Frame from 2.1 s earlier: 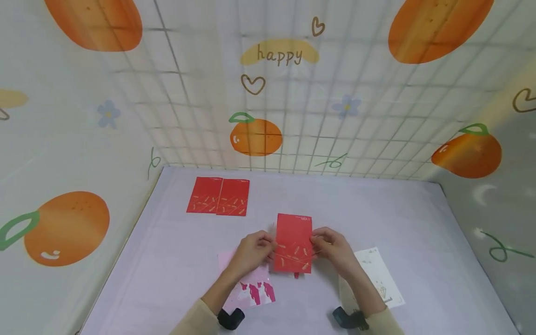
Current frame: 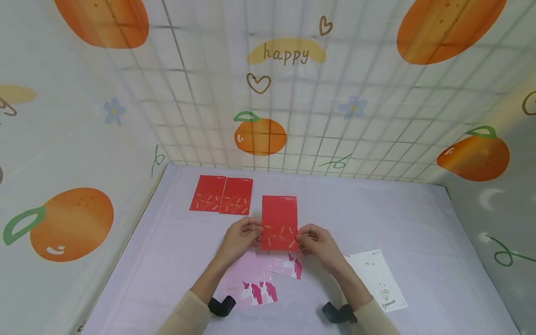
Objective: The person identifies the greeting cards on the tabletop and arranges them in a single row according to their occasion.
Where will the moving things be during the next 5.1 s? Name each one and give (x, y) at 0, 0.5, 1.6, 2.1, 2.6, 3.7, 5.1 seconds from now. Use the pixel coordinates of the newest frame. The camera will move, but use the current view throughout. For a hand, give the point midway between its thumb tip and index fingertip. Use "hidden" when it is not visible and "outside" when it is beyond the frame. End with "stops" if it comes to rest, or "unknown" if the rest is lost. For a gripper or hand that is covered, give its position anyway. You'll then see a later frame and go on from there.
red greeting card with gold pattern: (279, 222) (276, 213) (267, 195) stops
left hand: (261, 227) (257, 221) (251, 200) (252, 199) (252, 201) (253, 203) (257, 232)
right hand: (294, 237) (290, 226) (279, 203) (278, 202) (278, 203) (282, 201) (298, 234)

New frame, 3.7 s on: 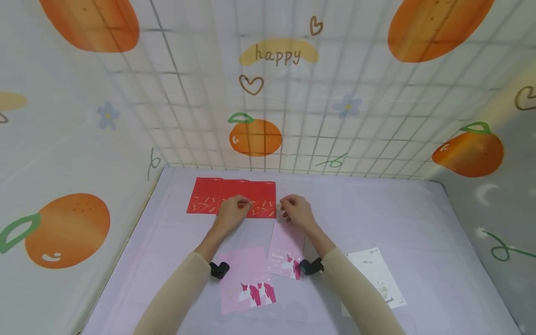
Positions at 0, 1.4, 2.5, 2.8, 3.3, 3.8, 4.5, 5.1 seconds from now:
left hand: (250, 204) (254, 233) (269, 227) stops
right hand: (279, 202) (295, 234) (304, 237) stops

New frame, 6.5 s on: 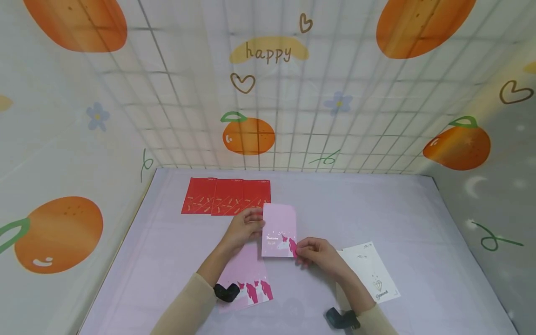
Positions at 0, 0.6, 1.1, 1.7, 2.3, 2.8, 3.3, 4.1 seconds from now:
pink unicorn greeting card: (279, 231) (280, 230) (282, 227) (283, 225) (285, 222) (286, 211) (285, 199) (286, 194)
left hand: (263, 216) (263, 217) (265, 224) (265, 235) (266, 236) (267, 224) (268, 212) (270, 205)
right hand: (294, 250) (294, 249) (296, 248) (298, 244) (298, 242) (299, 230) (298, 215) (298, 207)

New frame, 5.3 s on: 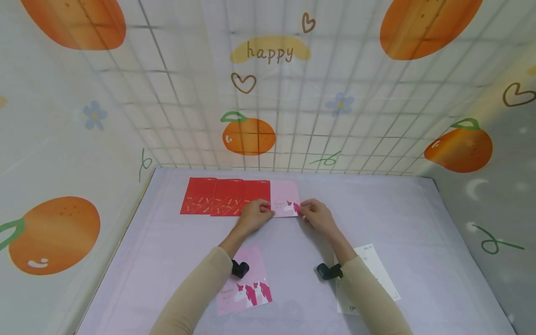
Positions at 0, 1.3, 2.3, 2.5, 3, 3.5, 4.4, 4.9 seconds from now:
left hand: (270, 209) (269, 212) (248, 234) (241, 237) (222, 244) (213, 252) (214, 266) (216, 266)
right hand: (298, 207) (299, 210) (287, 231) (279, 233) (264, 240) (252, 251) (248, 262) (247, 261)

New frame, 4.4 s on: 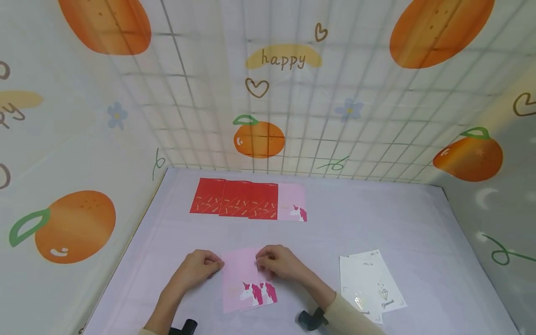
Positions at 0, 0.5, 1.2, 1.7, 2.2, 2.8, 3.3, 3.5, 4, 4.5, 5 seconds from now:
pink unicorn greeting card: (240, 280) (241, 278) (243, 278) (248, 273) (261, 254) (277, 241) (279, 239) (279, 238) (280, 235) (284, 230) (291, 225)
left hand: (222, 264) (223, 265) (222, 262) (224, 252) (239, 250) (254, 255) (258, 255) (258, 255) (260, 253) (265, 247) (271, 242)
right hand: (254, 261) (254, 261) (254, 261) (260, 255) (275, 241) (291, 230) (293, 228) (293, 228) (293, 231) (297, 235) (305, 237)

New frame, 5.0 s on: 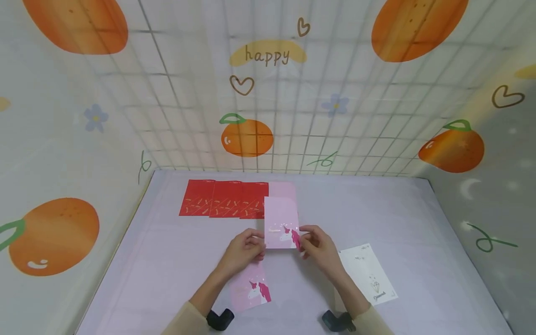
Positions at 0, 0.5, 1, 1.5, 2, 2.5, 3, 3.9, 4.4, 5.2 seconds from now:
pink unicorn greeting card: (281, 222) (294, 216) (301, 207) (306, 199) (310, 197) stops
left hand: (263, 240) (275, 230) (284, 220) (290, 212) (295, 211) stops
right hand: (297, 234) (309, 229) (316, 219) (321, 210) (324, 207) stops

